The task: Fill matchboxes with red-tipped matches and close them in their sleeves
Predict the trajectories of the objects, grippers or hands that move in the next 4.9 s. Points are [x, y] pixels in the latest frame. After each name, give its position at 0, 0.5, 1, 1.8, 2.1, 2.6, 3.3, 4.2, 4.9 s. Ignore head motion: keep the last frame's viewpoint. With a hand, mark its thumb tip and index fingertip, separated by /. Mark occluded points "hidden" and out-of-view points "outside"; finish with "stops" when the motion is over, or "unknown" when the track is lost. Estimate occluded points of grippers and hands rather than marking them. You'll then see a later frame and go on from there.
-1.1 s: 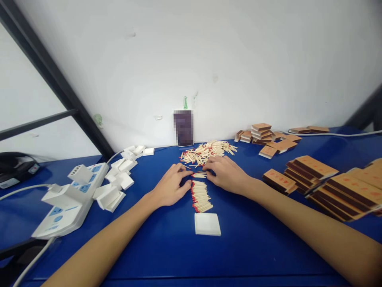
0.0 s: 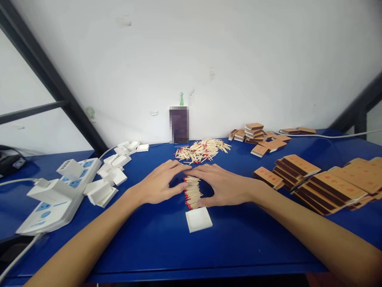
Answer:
white matchbox tray: [199, 219] [199, 219] [199, 222] [186, 203] [186, 203] [184, 201] [182, 201] [187, 201] [187, 200]
bunch of red-tipped matches: [193, 193] [192, 193] [194, 185] [194, 184] [194, 183] [194, 184] [187, 199] [188, 201] [188, 202]
left hand: [187, 185]/[192, 169] [181, 172]/[187, 173] [191, 221]/[193, 202] [188, 215]/[179, 199] [186, 214]/[177, 200] [187, 210]/[176, 201] [191, 213]/[176, 195] [176, 191]/[176, 193] [189, 183]/[183, 187]
right hand: [196, 207]/[184, 175] [194, 211]/[183, 180] [192, 194]/[188, 189] [191, 189]/[186, 185] [192, 188]/[186, 184] [190, 187]/[186, 187] [185, 203]/[181, 206] [195, 207]/[194, 204] [188, 180]/[187, 182]

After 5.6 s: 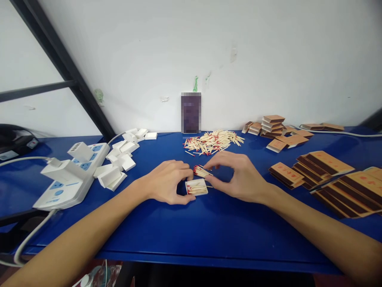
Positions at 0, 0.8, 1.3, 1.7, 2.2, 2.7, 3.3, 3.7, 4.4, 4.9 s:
white matchbox tray: [196, 187] [200, 201] [198, 195] [198, 192] stops
bunch of red-tipped matches: [196, 189] [200, 203] [198, 196] [198, 190] stops
left hand: [195, 198]/[187, 184] [199, 223]/[189, 196] [198, 207]/[187, 192] [196, 202]/[186, 188] [194, 196]/[187, 186] [192, 194]/[180, 194] [196, 194]/[198, 183] [198, 199]/[206, 188] [193, 170]/[194, 167] [191, 173]/[197, 176]
right hand: [207, 174]/[204, 172] [205, 175]/[198, 173] [208, 170]/[202, 173] [202, 189]/[198, 193] [207, 190]/[200, 186] [216, 189]/[218, 193] [211, 178]/[210, 179] [205, 177]/[202, 169] [205, 172]/[202, 176] [205, 185]/[202, 192]

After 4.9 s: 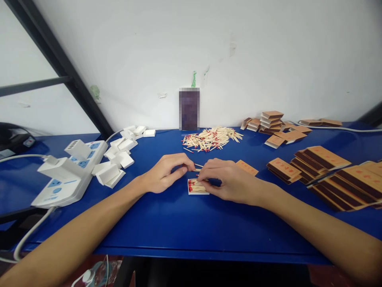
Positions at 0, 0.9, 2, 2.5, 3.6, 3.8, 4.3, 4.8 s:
left hand: [189, 169]/[195, 173] [196, 194]/[202, 182] [197, 193]/[207, 181] [195, 194]/[206, 182] [197, 194]/[194, 179] [199, 194]/[191, 180] stops
right hand: [203, 181]/[200, 188] [214, 183]/[217, 187] [207, 174]/[196, 169] [206, 172]/[199, 175] [211, 172]/[203, 174] [212, 173]/[202, 173] [211, 172]/[204, 171] [204, 186]/[200, 188]

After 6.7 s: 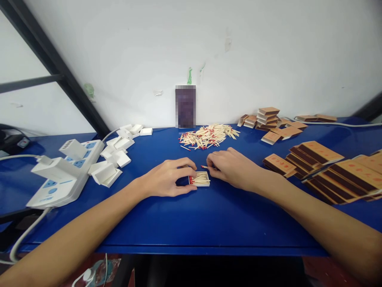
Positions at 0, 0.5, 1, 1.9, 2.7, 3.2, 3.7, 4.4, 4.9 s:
white matchbox tray: [199, 179] [199, 178] [199, 177] [200, 177] [199, 174] [198, 171] [198, 172] hidden hidden
bunch of red-tipped matches: [199, 179] [199, 176] [199, 176] [200, 177] [199, 173] [198, 170] [197, 172] hidden hidden
brown matchbox sleeve: hidden hidden hidden hidden [222, 175] [216, 170] [214, 170] [202, 173] [215, 163]
left hand: [196, 187]/[195, 180] [196, 186]/[194, 175] [194, 184]/[195, 178] [193, 183]/[196, 179] [194, 181]/[200, 166] [194, 179]/[199, 167] [191, 180]/[201, 171] [197, 183]/[189, 176] [197, 181]/[193, 178]
right hand: [209, 167]/[212, 170] [206, 173]/[208, 174] [207, 177]/[210, 180] [203, 179]/[209, 177] [223, 182]/[209, 168] [218, 177]/[207, 164] [215, 177]/[210, 170] [203, 181]/[197, 174] [216, 167]/[207, 160]

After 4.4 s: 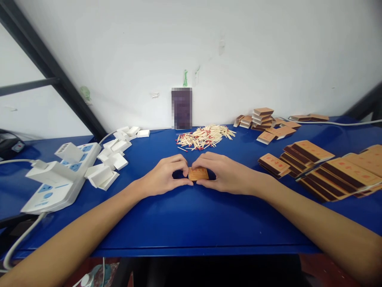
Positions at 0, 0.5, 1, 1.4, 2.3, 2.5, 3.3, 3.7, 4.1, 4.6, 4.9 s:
brown matchbox sleeve: [198, 174] [213, 163] [245, 158] [269, 154] [281, 157] stops
white matchbox tray: [143, 133] [143, 133] [143, 133] [143, 133] [143, 133] [143, 133] [155, 134] [187, 183] [194, 196] stops
brown matchbox sleeve: hidden hidden hidden hidden [257, 113] [254, 106] [249, 111] [234, 125] [215, 184] stops
left hand: [194, 184]/[186, 178] [194, 183]/[190, 179] [192, 178]/[190, 181] [191, 177]/[189, 181] [136, 143]/[137, 134] [141, 144]/[141, 135] [156, 141]/[160, 132] [189, 194]/[199, 176] [182, 155]/[186, 148] [182, 154]/[189, 149] [182, 154]/[190, 149]
right hand: [200, 182]/[194, 175] [212, 168]/[204, 162] unknown

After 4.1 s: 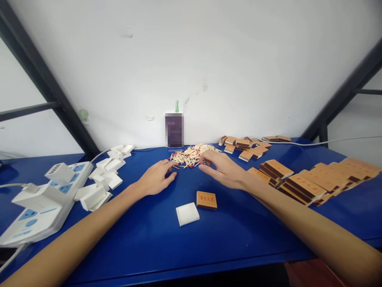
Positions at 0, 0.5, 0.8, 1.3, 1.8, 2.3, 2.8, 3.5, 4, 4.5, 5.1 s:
small bunch of red-tipped matches: [186, 162] [184, 162] [184, 163] [183, 175] [185, 176] [186, 174] [186, 174] [186, 175] [187, 176] stops
left hand: [177, 174]/[180, 166] [176, 172]/[183, 167] [177, 172]/[183, 167] [181, 177]/[181, 178] [186, 181]/[186, 172] [184, 178]/[188, 176] [183, 178]/[188, 175] [180, 178]/[189, 173] [183, 177]/[189, 174] [184, 184]/[184, 185] [178, 179]/[179, 182]
right hand: [198, 168]/[200, 169] [198, 165]/[187, 161] [192, 166]/[185, 165] [186, 178]/[182, 178] [196, 177]/[191, 173] [197, 177]/[194, 177] [197, 170]/[191, 170] [200, 173]/[190, 174] [197, 178]/[195, 178] [193, 180]/[193, 180] [193, 179]/[193, 181]

